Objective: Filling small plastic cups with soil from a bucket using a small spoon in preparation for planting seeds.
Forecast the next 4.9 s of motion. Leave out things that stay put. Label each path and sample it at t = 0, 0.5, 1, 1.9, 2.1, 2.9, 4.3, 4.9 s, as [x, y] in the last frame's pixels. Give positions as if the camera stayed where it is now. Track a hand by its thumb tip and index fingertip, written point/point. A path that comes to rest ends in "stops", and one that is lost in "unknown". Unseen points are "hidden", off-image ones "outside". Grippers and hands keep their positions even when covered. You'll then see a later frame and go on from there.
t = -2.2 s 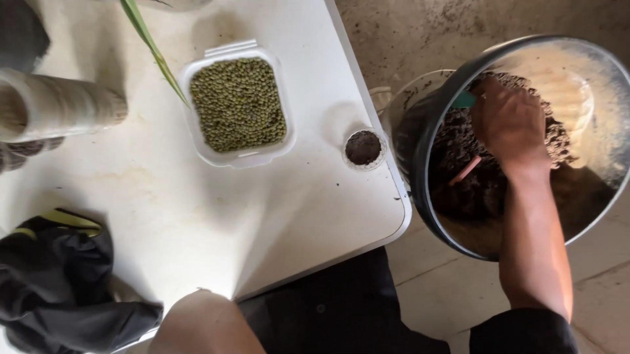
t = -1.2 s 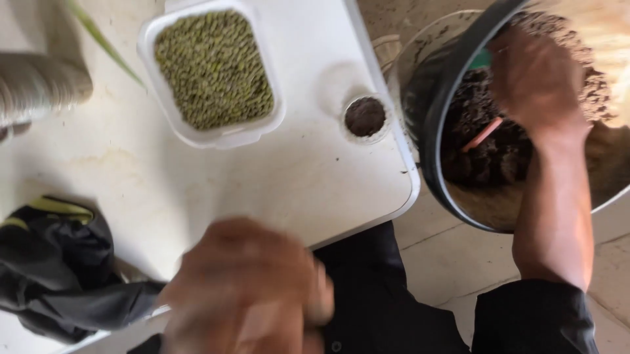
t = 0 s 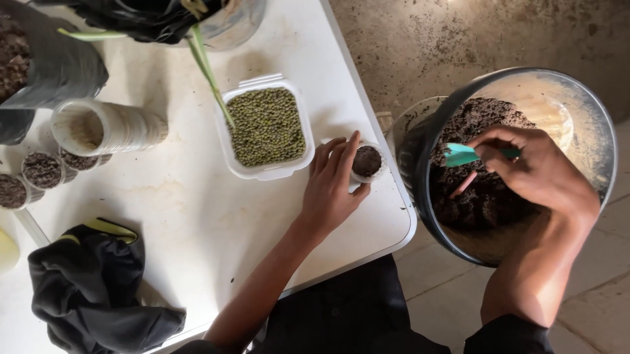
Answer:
small teal plastic spoon: [465, 153] [371, 157] [380, 170] [373, 167] [373, 166] [375, 161] [368, 166] [366, 165]
right hand: [485, 159]/[469, 154] [402, 175]/[384, 165] [397, 173]/[393, 169] [388, 173]/[387, 180] [389, 176]/[383, 179] [398, 175]/[381, 175] [387, 179]/[381, 181] [379, 175]/[376, 173]

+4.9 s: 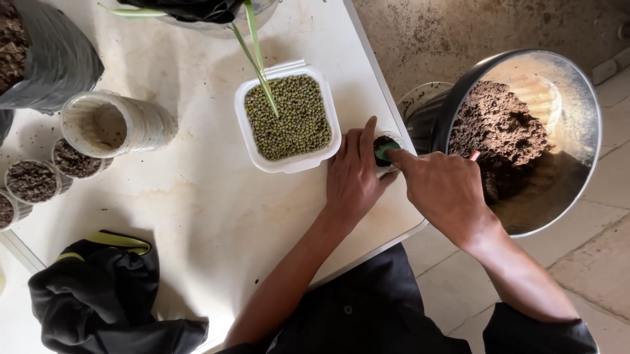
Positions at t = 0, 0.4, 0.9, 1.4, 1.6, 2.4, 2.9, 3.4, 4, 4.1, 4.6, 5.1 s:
small clear plastic cup with soil: [387, 151] [389, 154] [390, 152] [388, 153] [389, 151] [388, 153] [385, 155] [388, 154] [387, 159] [395, 165] [445, 147] [442, 147]
small teal plastic spoon: [389, 151] [391, 155] [390, 153] [389, 155] [389, 153] [386, 158] [387, 154] [393, 153] [504, 117] [519, 111] [497, 110] [498, 110]
left hand: [391, 171]/[374, 121] [389, 166]/[382, 125] [387, 167]/[384, 127] [390, 171]/[371, 142] [392, 173]/[381, 127] [398, 174]/[380, 123] [388, 170]/[374, 137] [379, 167]/[380, 130] [390, 176]/[383, 139] [399, 180]/[394, 142] [447, 160]/[448, 123] [444, 164]/[444, 124]
right hand: [405, 160]/[397, 159] [408, 167]/[400, 167] [409, 165]/[403, 167] [407, 162]/[402, 163] [406, 162]/[400, 161] [404, 164]/[397, 165] [404, 161]/[401, 163] [408, 163]/[405, 165] [512, 137]/[526, 117] [527, 131]/[532, 118] [505, 118]/[505, 117] [509, 118]/[503, 120]

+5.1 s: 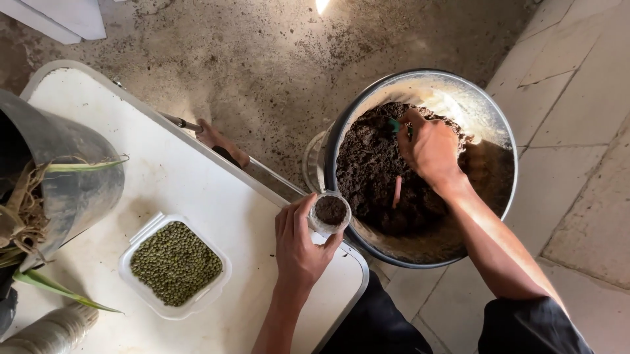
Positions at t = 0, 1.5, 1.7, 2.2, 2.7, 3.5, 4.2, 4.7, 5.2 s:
small teal plastic spoon: [396, 126] [416, 137] [436, 144] [424, 162] [404, 188] [424, 157] [382, 166] [386, 179] [339, 217]
right hand: [407, 130]/[406, 132] [418, 136]/[421, 161] [440, 137]/[449, 165] [432, 173]/[427, 166] [421, 194]/[417, 190] [444, 182]/[436, 174] [392, 163]/[392, 167] [398, 183]/[390, 184] [359, 225]/[352, 218]

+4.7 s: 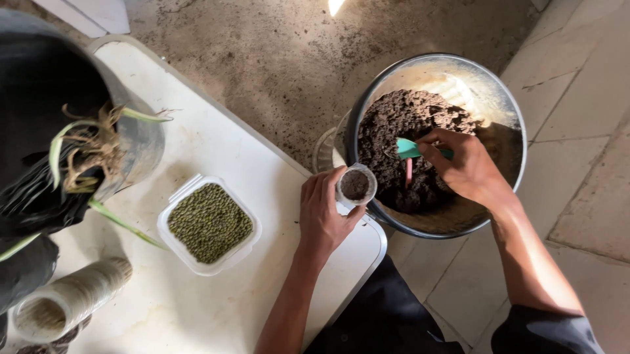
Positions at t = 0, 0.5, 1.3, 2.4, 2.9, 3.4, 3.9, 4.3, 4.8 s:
small clear plastic cup with soil: [354, 187] [355, 190] [268, 301] [322, 260] [333, 253] stops
small teal plastic spoon: [411, 148] [367, 183] [283, 269] [407, 138] [391, 124] [384, 146] [372, 147] [378, 147] [377, 139]
left hand: [363, 200]/[344, 168] [365, 202]/[345, 173] [282, 291]/[251, 293] [343, 253]/[310, 245] [352, 247]/[322, 238] [354, 247]/[324, 236] stops
right hand: [422, 151]/[414, 154] [386, 189]/[379, 183] [331, 314]/[289, 263] [431, 137]/[420, 124] [401, 130]/[396, 121] [395, 148]/[389, 143] [395, 149]/[377, 148] [397, 142]/[388, 142] [393, 138]/[389, 134]

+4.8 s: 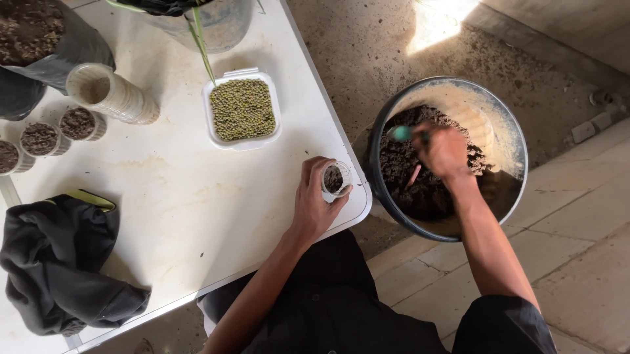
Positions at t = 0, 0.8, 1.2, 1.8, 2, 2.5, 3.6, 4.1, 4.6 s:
small clear plastic cup with soil: [335, 179] [335, 181] [336, 179] [337, 180] [337, 180] [341, 181] [255, 232] [244, 231] [243, 229]
small teal plastic spoon: [403, 134] [404, 135] [400, 139] [394, 140] [401, 136] [414, 141] [258, 229] [250, 249] [247, 234]
left hand: [351, 185]/[334, 160] [351, 187]/[335, 162] [350, 187]/[336, 162] [351, 187]/[335, 162] [351, 187]/[335, 162] [354, 189]/[339, 165] [269, 229]/[239, 222] [262, 234]/[230, 222] [260, 235]/[232, 215]
right hand: [417, 138]/[414, 135] [414, 138]/[413, 140] [410, 143]/[408, 141] [403, 146]/[402, 142] [414, 140]/[412, 140] [421, 140]/[418, 142] [281, 224]/[266, 224] [263, 254]/[267, 247] [267, 242]/[259, 234]

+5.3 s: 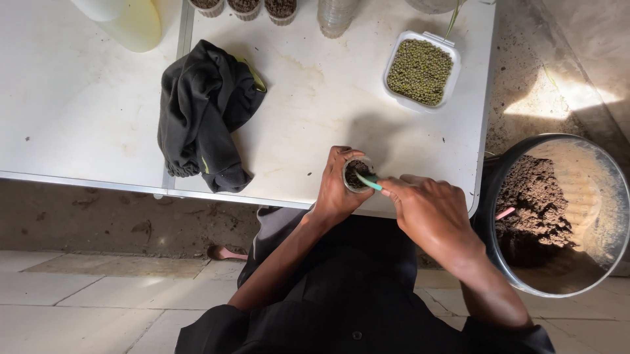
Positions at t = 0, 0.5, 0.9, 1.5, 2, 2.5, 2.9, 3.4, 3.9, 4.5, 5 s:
left hand: [374, 183]/[361, 154] [376, 182]/[363, 145] [377, 185]/[356, 157] [384, 188]/[371, 160] [380, 186]/[371, 158] [374, 182]/[367, 148] [378, 188]/[364, 163] [375, 190]/[365, 162] [367, 183]/[374, 156] [368, 184]/[359, 158] [365, 183]/[372, 154]
right hand: [389, 191]/[381, 194] [394, 197]/[384, 195] [389, 202]/[374, 200] [407, 205]/[383, 191] [393, 204]/[376, 195] [403, 192]/[390, 190] [385, 196]/[366, 194] [384, 196]/[362, 193] [379, 193]/[366, 188] [366, 189]/[359, 186] [367, 189]/[357, 184]

